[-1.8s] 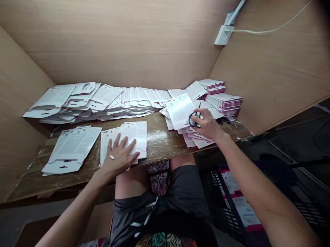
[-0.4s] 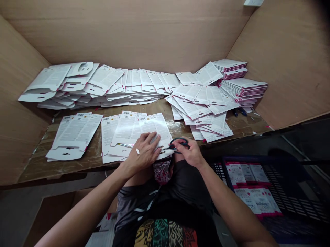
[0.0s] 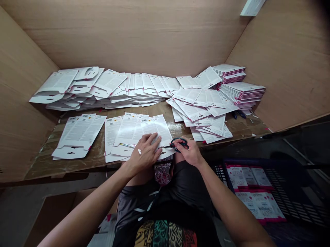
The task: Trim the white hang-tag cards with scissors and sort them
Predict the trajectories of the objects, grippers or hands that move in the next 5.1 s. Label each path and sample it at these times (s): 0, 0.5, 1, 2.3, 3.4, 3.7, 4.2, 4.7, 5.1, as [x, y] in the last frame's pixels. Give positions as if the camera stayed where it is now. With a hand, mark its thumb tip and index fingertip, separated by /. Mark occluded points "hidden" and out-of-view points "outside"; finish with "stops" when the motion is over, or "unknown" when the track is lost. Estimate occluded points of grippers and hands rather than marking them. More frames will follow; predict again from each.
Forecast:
dark teal-handled scissors: [177, 144] [186, 147] [193, 168] [183, 133] [175, 143] [180, 148] [223, 103] [169, 158] [185, 147]
white hang-tag card: [159, 135] [162, 136] [165, 139] [165, 135] [160, 134] [162, 142] [200, 99] [209, 97] [209, 97]
white hang-tag card: [130, 134] [130, 134] [130, 134] [130, 134] [130, 134] [130, 134] [135, 133] [158, 130] [163, 138]
left hand: [160, 149]/[162, 138] [171, 152]/[165, 162] [175, 162]/[168, 173] [173, 155]/[172, 159] [161, 152]/[166, 145] [163, 166]/[170, 154] [142, 146]/[145, 130] [160, 142]/[160, 134] [160, 147]/[158, 146]
right hand: [176, 142]/[175, 143] [191, 156]/[186, 139] [189, 170]/[179, 161] [179, 134]/[175, 126] [173, 144]/[172, 142] [177, 148]/[178, 145] [215, 103]/[216, 100] [168, 161]/[163, 153] [183, 148]/[177, 145]

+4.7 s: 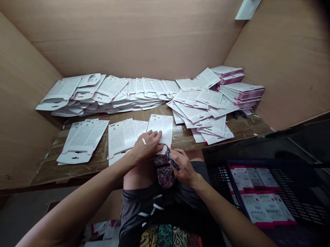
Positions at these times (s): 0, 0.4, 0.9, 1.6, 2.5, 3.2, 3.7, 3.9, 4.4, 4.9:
dark teal-handled scissors: [172, 160] [187, 149] [187, 156] [182, 146] [178, 147] [180, 149] [218, 103] [180, 146] [182, 148] [182, 141]
white hang-tag card: [159, 132] [164, 141] [165, 143] [164, 143] [162, 142] [159, 143] [197, 100] [197, 90] stops
white hang-tag card: [122, 139] [122, 139] [122, 139] [122, 139] [122, 139] [122, 139] [136, 146] [157, 146] [159, 144] [160, 144]
left hand: [162, 144]/[161, 136] [162, 149]/[160, 149] [165, 155]/[168, 151] [168, 152]/[171, 154] [164, 180]/[163, 173] [159, 167]/[167, 157] [133, 150]/[136, 140] [155, 153]/[158, 141] [158, 151]/[162, 141] [158, 151]/[163, 142]
right hand: [170, 163]/[165, 155] [185, 150]/[179, 147] [185, 155]/[182, 153] [179, 147]/[176, 143] [177, 150]/[172, 145] [173, 151]/[175, 146] [210, 104]/[205, 103] [178, 145]/[173, 145] [178, 151]/[173, 149] [178, 144]/[174, 141]

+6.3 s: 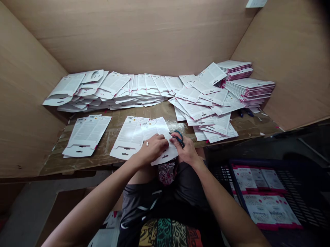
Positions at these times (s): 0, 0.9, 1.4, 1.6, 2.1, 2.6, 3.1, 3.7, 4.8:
dark teal-handled scissors: [177, 139] [178, 152] [182, 140] [191, 130] [176, 142] [169, 147] [168, 144] [171, 142] [166, 150]
white hang-tag card: [160, 140] [160, 141] [158, 138] [164, 132] [199, 91] stops
white hang-tag card: [129, 137] [129, 137] [129, 137] [129, 137] [149, 141] stops
left hand: [165, 147]/[166, 150] [166, 165]/[160, 156] [156, 160]/[166, 149] [161, 154]/[167, 143] [147, 151]/[146, 143] [152, 150]/[150, 144] [152, 150]/[150, 145] [151, 150]/[150, 144] [154, 163]/[149, 157]
right hand: [173, 139]/[170, 137] [170, 165]/[171, 152] [174, 140]/[175, 141] [181, 130]/[184, 129] [170, 142]/[169, 141] [163, 149]/[162, 149] [163, 148]/[161, 147] [164, 146]/[164, 145] [160, 160]/[160, 150]

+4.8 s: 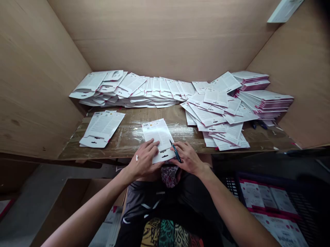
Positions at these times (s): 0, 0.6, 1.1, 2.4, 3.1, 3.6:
dark teal-handled scissors: [176, 152] [184, 141] [219, 120] [176, 146] stops
white hang-tag card: [159, 140] [163, 144] [220, 98] stops
white hang-tag card: [103, 129] [103, 129] [141, 141] [158, 143] stops
left hand: [162, 162]/[158, 156] [157, 169]/[162, 156] [147, 146]/[149, 139] [163, 150]/[165, 151] [163, 150]/[164, 151] [162, 152]/[164, 154]
right hand: [169, 160]/[170, 151] [175, 143]/[180, 139] [209, 119]/[208, 119] [172, 148]/[171, 147] stops

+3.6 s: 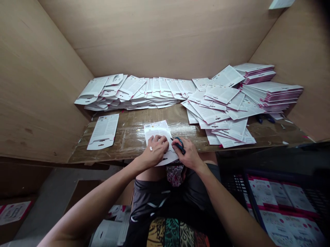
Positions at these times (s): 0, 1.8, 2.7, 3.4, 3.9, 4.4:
dark teal-handled scissors: [178, 145] [242, 92] [183, 149] [181, 150] [178, 148] [176, 148]
white hang-tag card: [160, 142] [208, 96] [206, 85] stops
white hang-tag card: [104, 132] [103, 131] [158, 144] [158, 145] [158, 146] [157, 150]
left hand: [164, 152]/[166, 153] [108, 130]/[113, 129] [161, 150]/[161, 146] [161, 150]/[161, 147] [166, 153]/[167, 152] [169, 192]/[169, 185]
right hand: [173, 146]/[173, 146] [229, 94]/[234, 90] [178, 150]/[175, 152] [177, 153]/[174, 156] [173, 152]/[170, 148] [172, 149]/[169, 147]

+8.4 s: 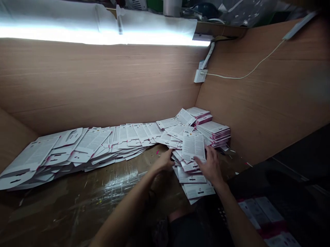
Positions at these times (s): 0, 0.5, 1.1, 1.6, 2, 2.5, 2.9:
dark teal-handled scissors: [151, 199] [151, 199] [151, 199] [151, 199] [167, 208] [168, 199] [172, 199]
loose pile of white cards: [190, 168] [188, 149] [186, 152] stops
fanned batch of white cards: [137, 134] [138, 134] [115, 166] [63, 213] [50, 243] stops
white hang-tag card: hidden hidden [142, 165] [107, 199] [132, 191] [146, 194] [147, 196]
left hand: [175, 162]/[176, 151] [154, 140]/[158, 136] [126, 182]/[137, 174] [73, 243]/[98, 214] [131, 233]/[132, 206] [141, 226]/[143, 209] outside
right hand: [195, 157]/[204, 146] [186, 168]/[182, 155] [185, 170]/[187, 156] [149, 212]/[150, 204] [167, 221]/[163, 217] [166, 203]/[165, 197] [168, 204]/[168, 197]

